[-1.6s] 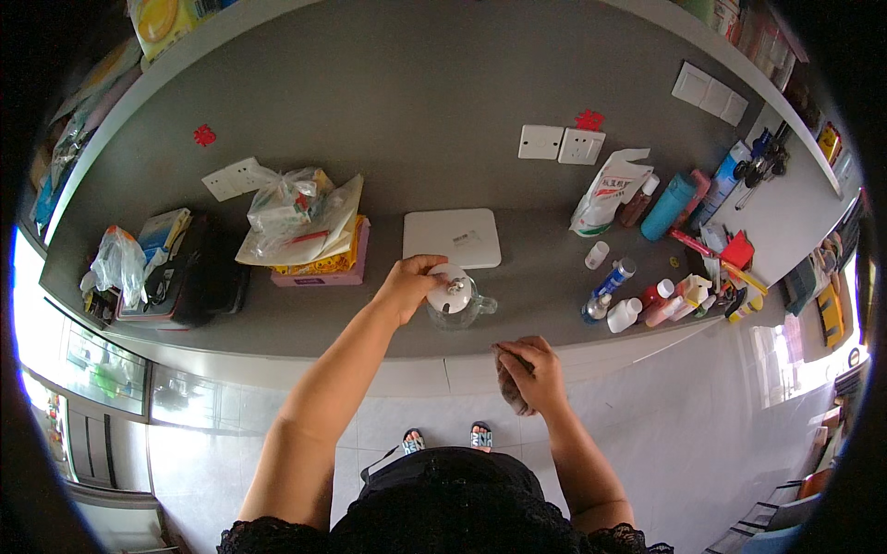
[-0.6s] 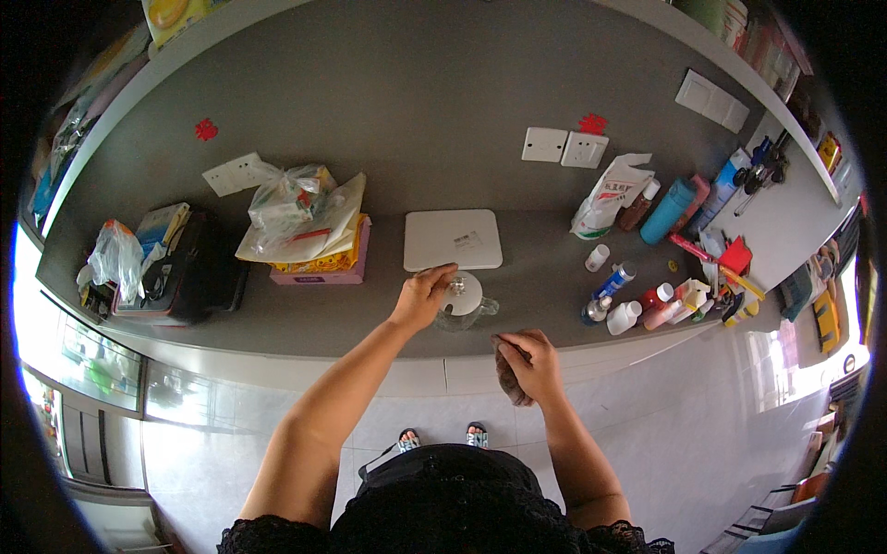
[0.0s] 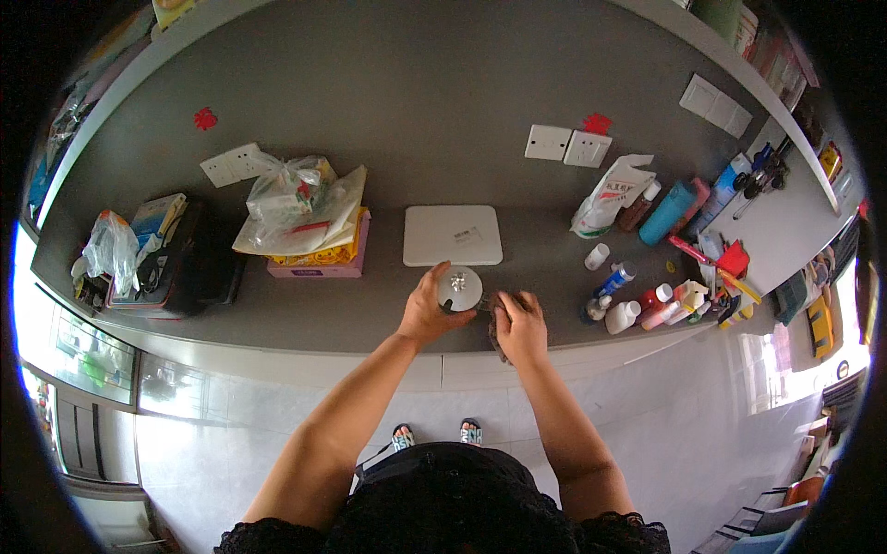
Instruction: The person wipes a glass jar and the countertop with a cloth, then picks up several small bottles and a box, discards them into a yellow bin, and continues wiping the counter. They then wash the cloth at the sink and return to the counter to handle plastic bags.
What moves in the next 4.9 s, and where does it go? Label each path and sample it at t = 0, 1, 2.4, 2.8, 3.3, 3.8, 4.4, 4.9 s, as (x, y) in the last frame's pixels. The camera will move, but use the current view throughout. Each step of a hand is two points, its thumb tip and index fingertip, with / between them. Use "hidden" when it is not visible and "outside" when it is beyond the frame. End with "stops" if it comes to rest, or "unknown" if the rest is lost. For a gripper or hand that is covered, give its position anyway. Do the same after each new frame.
glass jar with handle: (459, 305) (461, 306) (444, 296) (444, 303) (480, 342) (464, 293) (468, 284) (461, 283)
white lid with silver knob: (459, 288) (460, 287) (387, 306) stops
pinkish-brown cloth: (499, 321) (490, 322) (510, 349) (497, 329) (540, 344) (533, 358) (498, 347) (494, 353)
left hand: (469, 315)/(444, 263) (465, 290)/(452, 269) (480, 320)/(477, 332) (439, 323)/(449, 338) (414, 342)/(407, 390) (404, 313)/(409, 366) (454, 331)/(461, 352) (472, 344)/(448, 349)
right hand: (501, 308)/(503, 294) (494, 310)/(501, 286) (503, 337)/(501, 313) (500, 319)/(510, 301) (505, 284)/(483, 276) (535, 289)/(512, 281) (509, 328)/(541, 285) (523, 297)/(514, 264)

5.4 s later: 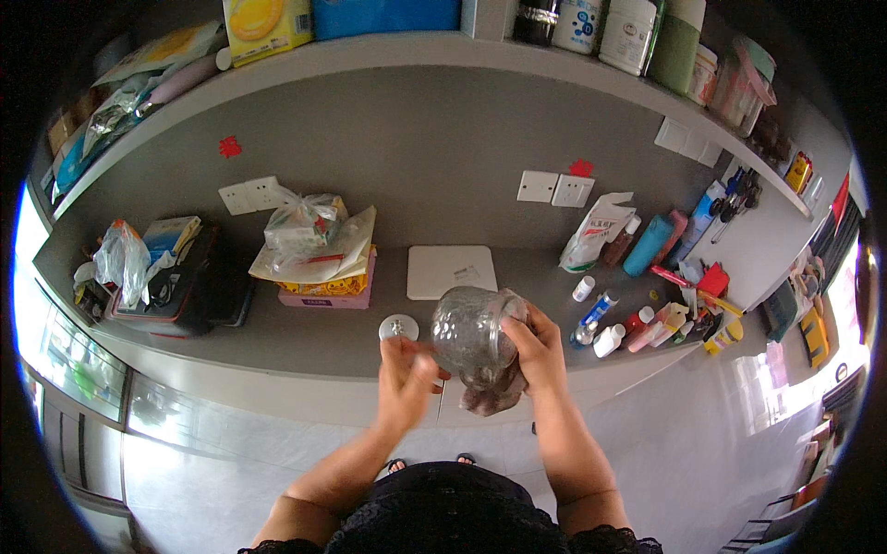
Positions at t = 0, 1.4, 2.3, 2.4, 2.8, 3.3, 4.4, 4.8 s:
glass jar with handle: (474, 330) (429, 333) (414, 330) (414, 327) (417, 328) (409, 330) (407, 350) (405, 351)
pinkish-brown cloth: (495, 388) (460, 356) (438, 385) (433, 376) (449, 369) (443, 387) (494, 358) (457, 398)
left hand: (432, 354)/(427, 339) (394, 343)/(445, 323) (386, 351)/(429, 320) (384, 353)/(427, 320) (419, 364)/(387, 316) (398, 361)/(400, 316) (385, 369)/(406, 327) (402, 387)/(383, 317)
right hand: (501, 320)/(496, 302) (452, 365)/(455, 342) (444, 375)/(445, 353) (443, 375)/(442, 354) (445, 369)/(447, 347) (445, 376)/(444, 353) (476, 360)/(486, 332) (466, 364)/(473, 347)

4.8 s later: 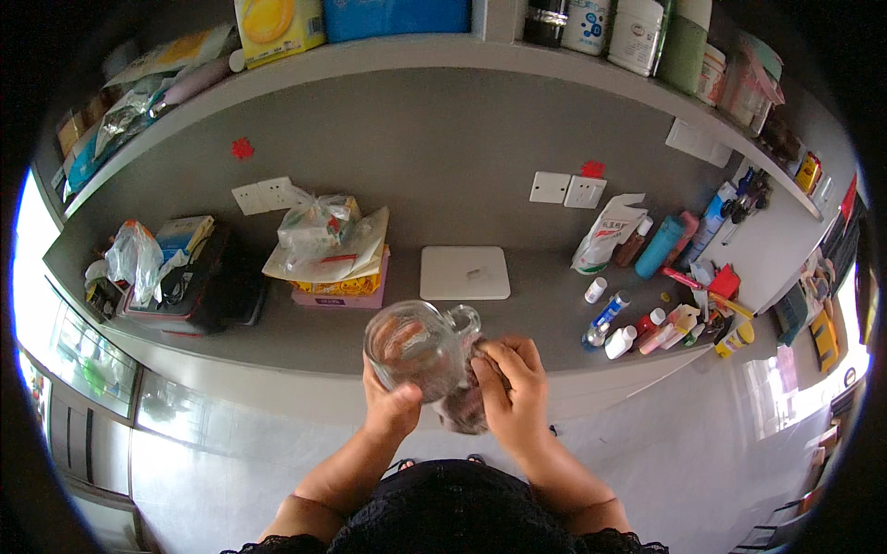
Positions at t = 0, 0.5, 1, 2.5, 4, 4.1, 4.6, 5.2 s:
glass jar with handle: (416, 350) (423, 322) (409, 316) (434, 383) (471, 334) (475, 335) (511, 345) (711, 336)
white lid with silver knob: (396, 331) (396, 331) (396, 331) (396, 331) (468, 303) (475, 305) (519, 322) (757, 312)
pinkish-brown cloth: (467, 397) (432, 383) (467, 376) (498, 418) (510, 373) (516, 374) (549, 398) (721, 403)
left hand: (412, 387)/(394, 316) (390, 334)/(420, 307) (357, 321)/(431, 311) (431, 419)/(427, 353) (467, 302)/(464, 282) (477, 304)/(476, 281) (515, 322)/(527, 276) (711, 382)/(724, 264)
right hand: (476, 364)/(484, 348) (429, 401)/(428, 380) (478, 357)/(478, 339) (477, 382)/(481, 373) (514, 333)/(516, 328) (521, 333)/(524, 327) (561, 348)/(563, 341) (743, 339)/(741, 334)

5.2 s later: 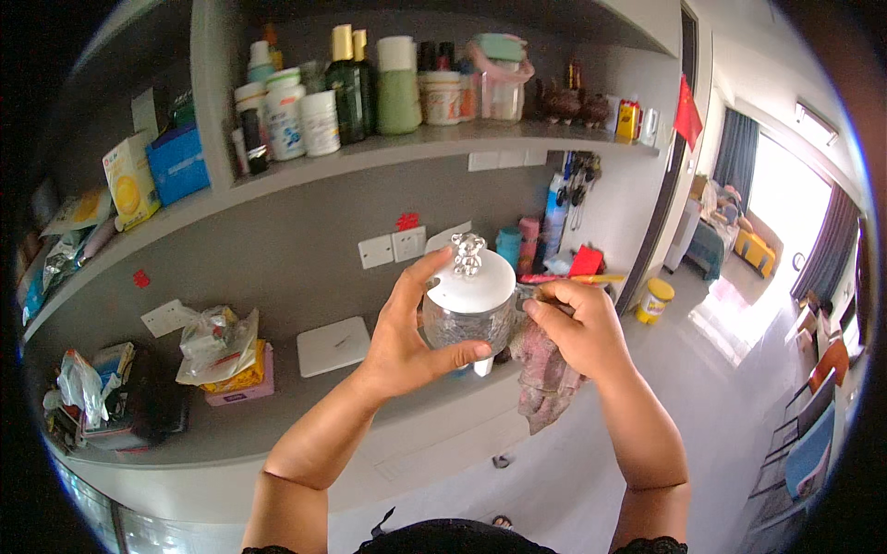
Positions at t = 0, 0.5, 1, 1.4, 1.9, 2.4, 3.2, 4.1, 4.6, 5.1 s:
glass jar with handle: (468, 319) (611, 140) (563, 104) (546, 107) (551, 107) (555, 115) stops
white lid with silver knob: (470, 278) (611, 102) (560, 80) (544, 85) (549, 86) (589, 105) hidden hidden hidden hidden
pinkish-brown cloth: (543, 371) (663, 216) (610, 162) (588, 161) (588, 166) (612, 165) (555, 366) (550, 391) (526, 388) (517, 374)
white bottle with yellow label: (482, 364) (482, 364) (482, 364) (482, 364) (482, 364) (482, 364) (482, 364) (474, 354) (470, 357) (463, 366)
left hand: (485, 357)/(448, 255) (625, 163)/(576, 84) (566, 116)/(530, 71) (551, 123)/(514, 72) (540, 123)/(520, 84) (585, 140)/(573, 112) (487, 379)/(434, 362) (478, 371)/(442, 356) (481, 369)/(438, 360) (470, 377)/(449, 365)
right hand: (531, 306)/(537, 303) (638, 138)/(632, 145) (586, 107)/(588, 110) (564, 111)/(568, 116) (567, 114)/(564, 119) (616, 123)/(609, 117) (540, 344)/(550, 310) (534, 360)/(544, 362) (510, 361)/(523, 345) (505, 368)/(496, 349)

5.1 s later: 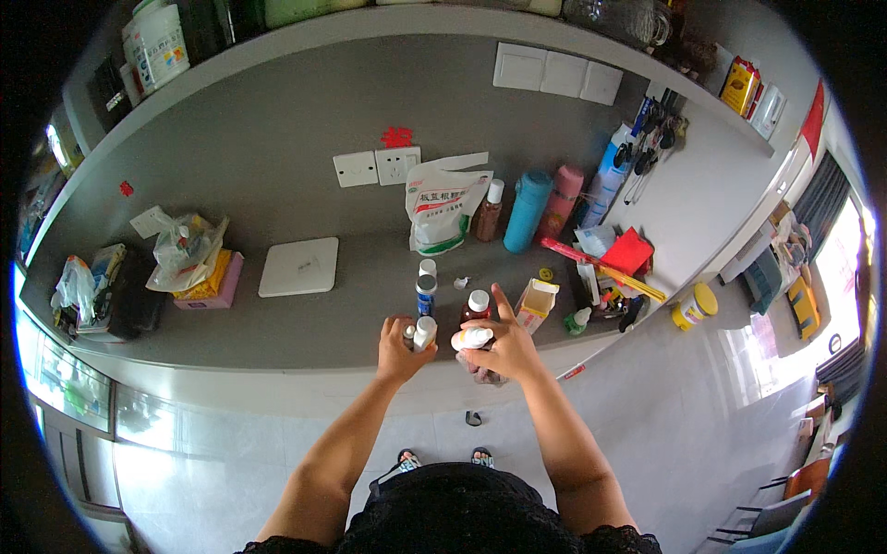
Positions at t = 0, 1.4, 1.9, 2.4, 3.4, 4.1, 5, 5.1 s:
pinkish-brown cloth: (481, 368) (587, 405) (643, 442) (743, 429) (777, 325) (764, 294) (730, 311) (723, 314)
white bottle with yellow label: (424, 332) (533, 339) (645, 394) (739, 386) (765, 288) (755, 265) (727, 289) (722, 293)
small clear dropper bottle: (410, 335) (516, 334) (634, 383) (734, 377) hidden (750, 264) hidden hidden
small pink bottle: (471, 338) (597, 373) (667, 408) (764, 401) (784, 309) (769, 280) (737, 299) (730, 303)
red-brown bottle with white cap: (475, 310) (602, 350) (674, 395) (765, 397) (783, 308) (768, 279) hidden hidden
open yellow and white box: (535, 305) (532, 309) (655, 368) (742, 369) (760, 283) (750, 259) (723, 286) (719, 290)
left hand: (432, 346)/(412, 324) (527, 364)/(523, 302) (630, 414)/(644, 356) (725, 402)/(735, 363) (761, 300)/(754, 282) (749, 277)/(746, 257) (726, 299)/(719, 292) (721, 303)/(715, 296)
right hand: (468, 356)/(467, 328) (578, 388)/(585, 360) (642, 421)/(653, 400) (745, 410)/(748, 399) (775, 315)/(776, 312) (762, 288)/(762, 283) (729, 302)/(729, 304) (723, 306)/(722, 308)

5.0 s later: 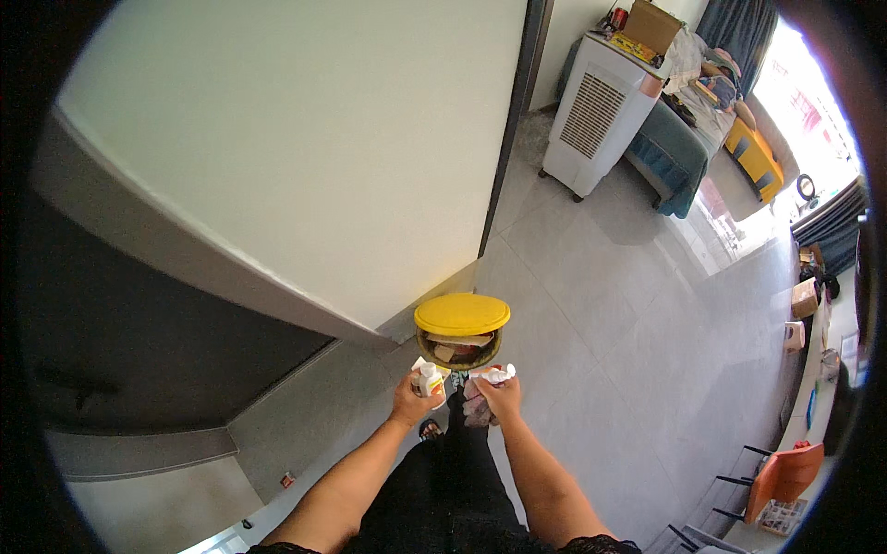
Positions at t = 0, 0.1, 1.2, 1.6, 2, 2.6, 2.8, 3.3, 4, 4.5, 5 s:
pinkish-brown cloth: (478, 404) (471, 400) (483, 390) (525, 454) (424, 493) outside outside hidden (129, 538) (117, 516) (120, 540)
left hand: (442, 396)/(429, 371) (448, 388)/(436, 365) (445, 373)/(437, 353) (384, 456)/(377, 447) (377, 517)/(368, 504) outside outside unknown
right hand: (477, 380)/(487, 373) (474, 375)/(483, 369) (476, 372)/(493, 351) (508, 429)/(527, 403) (399, 486)/(398, 452) outside outside unknown

